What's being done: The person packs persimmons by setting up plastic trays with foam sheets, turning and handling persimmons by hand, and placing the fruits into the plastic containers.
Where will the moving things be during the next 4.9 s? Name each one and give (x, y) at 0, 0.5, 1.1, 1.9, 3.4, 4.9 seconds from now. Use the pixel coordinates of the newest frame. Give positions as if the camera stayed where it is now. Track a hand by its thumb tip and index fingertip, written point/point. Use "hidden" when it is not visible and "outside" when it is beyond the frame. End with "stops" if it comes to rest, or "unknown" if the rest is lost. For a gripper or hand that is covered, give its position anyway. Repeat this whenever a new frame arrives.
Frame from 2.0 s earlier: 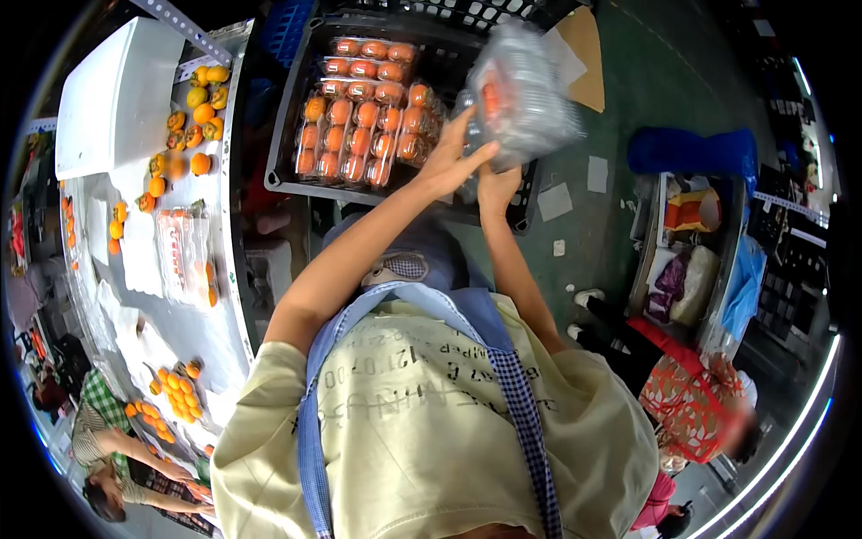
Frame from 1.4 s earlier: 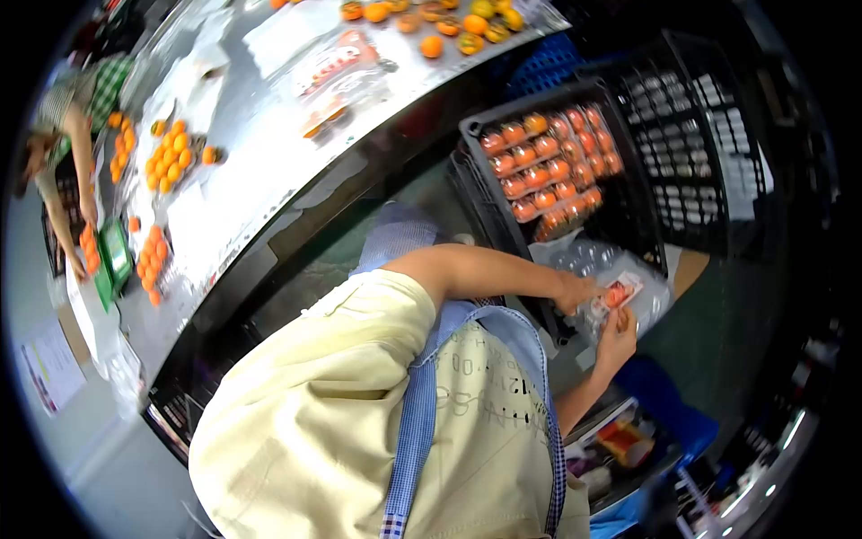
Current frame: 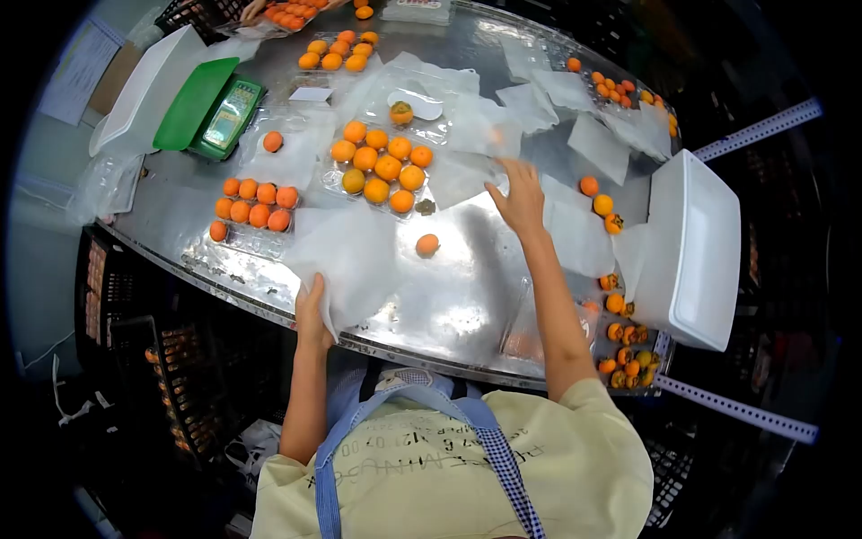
bunch of white foam sheets: (343, 259) (353, 264) (353, 272) (356, 286) (363, 256) (374, 261)
left hand: (322, 272)/(326, 259) (320, 263)/(314, 259) (321, 255)/(330, 253) (342, 269)/(343, 258) (303, 237)/(334, 242) (343, 264)/(350, 266)
right hand: (494, 186)/(499, 161) (488, 138)/(486, 135) (337, 248)/(343, 243) (396, 278)/(390, 263) (382, 238)/(392, 230) (382, 254)/(377, 271)

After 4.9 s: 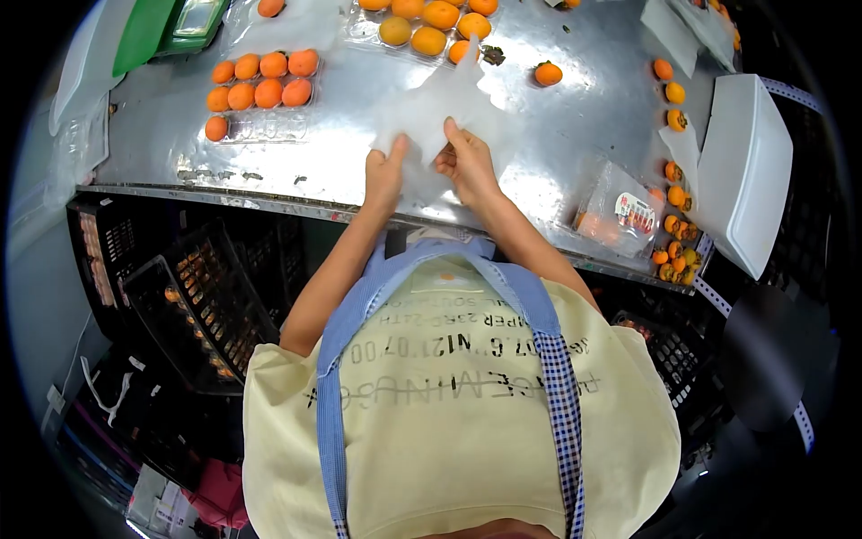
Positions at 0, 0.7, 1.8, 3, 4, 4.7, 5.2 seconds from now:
bunch of white foam sheets: (438, 128) (405, 110) (432, 127) (435, 127) (434, 129) (341, 160) (299, 180)
left hand: (396, 134)/(401, 135) (356, 124)/(365, 124) (418, 133)/(401, 129) (417, 133)/(409, 133) (416, 136)/(406, 126) (321, 143)/(329, 129) (247, 189)/(259, 172)
right hand: (452, 120)/(445, 141) (501, 130)/(518, 152) (678, 153)/(685, 157) outside outside (331, 131)/(320, 98) outside

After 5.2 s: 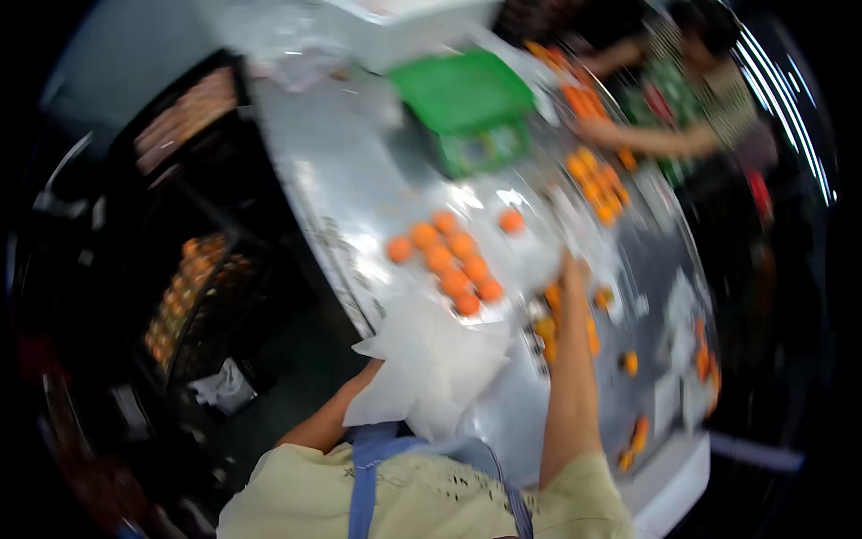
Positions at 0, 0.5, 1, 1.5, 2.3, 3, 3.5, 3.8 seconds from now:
bunch of white foam sheets: (428, 367) (185, 133) (408, 338) (519, 412) outside outside outside hidden
left hand: (391, 331)/(399, 322) (181, 152)/(193, 135) (391, 262)/(410, 255) (508, 389)/(515, 375) outside outside outside outside
right hand: (558, 247)/(574, 257) (623, 280)/(612, 272) (548, 343)/(557, 329) (521, 465)/(553, 425) outside outside outside outside

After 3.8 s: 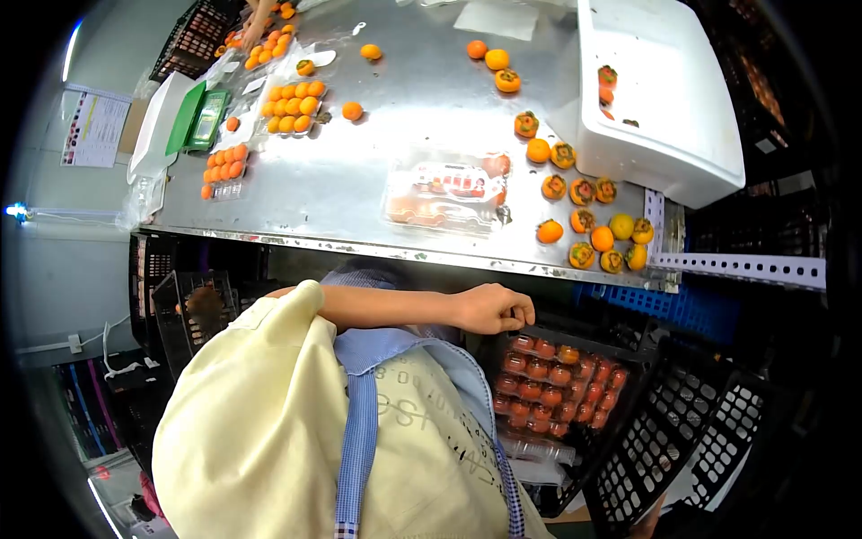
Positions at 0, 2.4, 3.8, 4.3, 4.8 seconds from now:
clear clamshell tray with nine persimmons: (225, 170) (225, 170) (244, 173) (236, 170) (235, 170)
left hand: (518, 326)/(526, 321) (142, 257)/(127, 269) (208, 167)/(217, 168) (204, 158)/(202, 155) (253, 180)/(254, 170)
right hand: (654, 444)/(668, 448) (430, 246)/(449, 200) (239, 172)/(254, 161) (258, 131)/(275, 118) (278, 140)/(276, 131)

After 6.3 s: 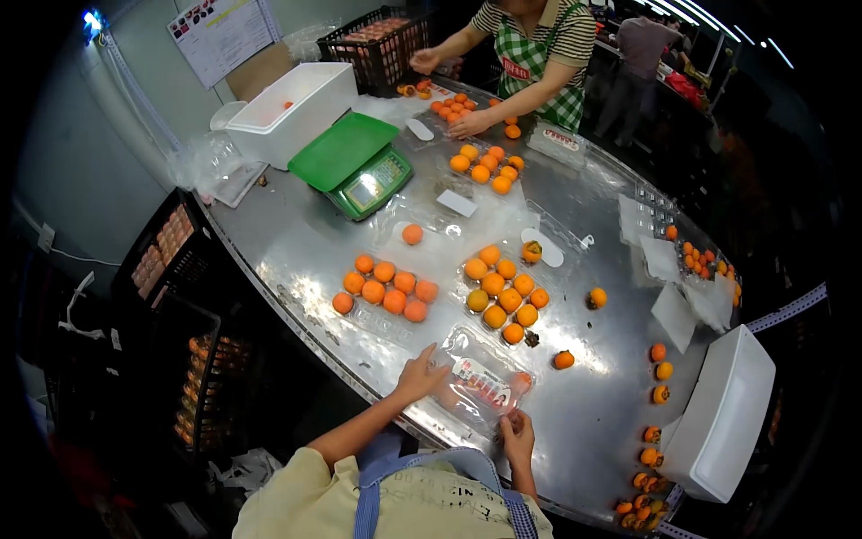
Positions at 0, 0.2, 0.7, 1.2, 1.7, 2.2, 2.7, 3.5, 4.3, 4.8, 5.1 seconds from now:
labelled clear clamshell with four persimmons: (478, 383) (472, 375) (472, 378) (468, 380) (467, 401) (483, 420) (481, 420) (503, 427) (510, 428) stops
white foam sheet: hidden hidden (467, 382) (463, 368) (466, 387) (547, 370) (526, 359) (555, 365) (565, 367) stops
persimmon with leafy calyx: (563, 360) (563, 360) (563, 360) (563, 360) (563, 360) (563, 360) (563, 360) (625, 391) (567, 381) stops
left hand: (450, 370)/(435, 347) (437, 356)/(430, 342) (438, 353)/(429, 344) (464, 303)/(456, 284) (487, 323)/(482, 332) (497, 341)/(494, 352) (497, 354)/(490, 343) (528, 357)/(518, 363) (471, 382)/(473, 371) (335, 305)/(330, 297) (347, 271)/(349, 272)
right hand: (507, 420)/(516, 411) (508, 414)/(524, 394) (513, 409)/(519, 383) (549, 338)/(560, 334) (509, 409)/(503, 392) (560, 384)/(558, 385) (551, 381)/(551, 388) (613, 390)/(629, 387) (559, 389)/(581, 373) (508, 374)/(518, 362) (459, 330)/(464, 327)

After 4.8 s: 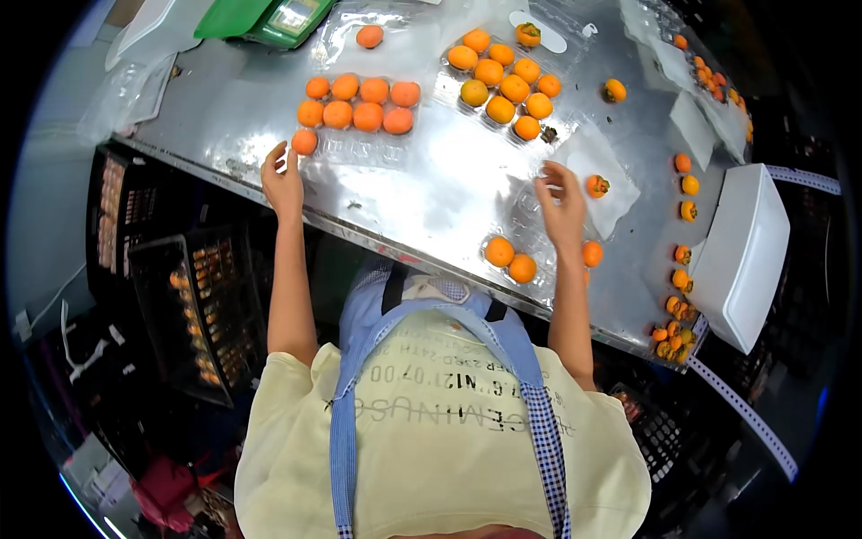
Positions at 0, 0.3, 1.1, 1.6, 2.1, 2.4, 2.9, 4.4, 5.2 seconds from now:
clear clamshell tray with nine persimmons: (356, 116) (357, 117) (372, 139) (365, 136) (387, 146) (374, 142) (387, 142) (379, 143) (357, 154)
white foam sheet: (381, 51) (387, 54) (404, 75) (403, 74) (436, 74) (419, 61) (436, 61) (407, 73) (391, 81)
left hand: (293, 151)/(285, 144) (298, 107)/(302, 107) (313, 115)/(319, 119) (312, 101)/(313, 101) (358, 65)/(363, 57) (350, 53)/(356, 42) (353, 68)/(355, 58) (339, 78)/(341, 83) (301, 111)/(302, 104)
right hand: (538, 181)/(547, 164) (460, 133)/(464, 128) (428, 153)/(432, 151) (421, 98)/(426, 91) (409, 69)/(412, 44) (400, 57)/(409, 34) (410, 65)/(416, 46) (471, 121)/(483, 121) (405, 148)/(416, 122)

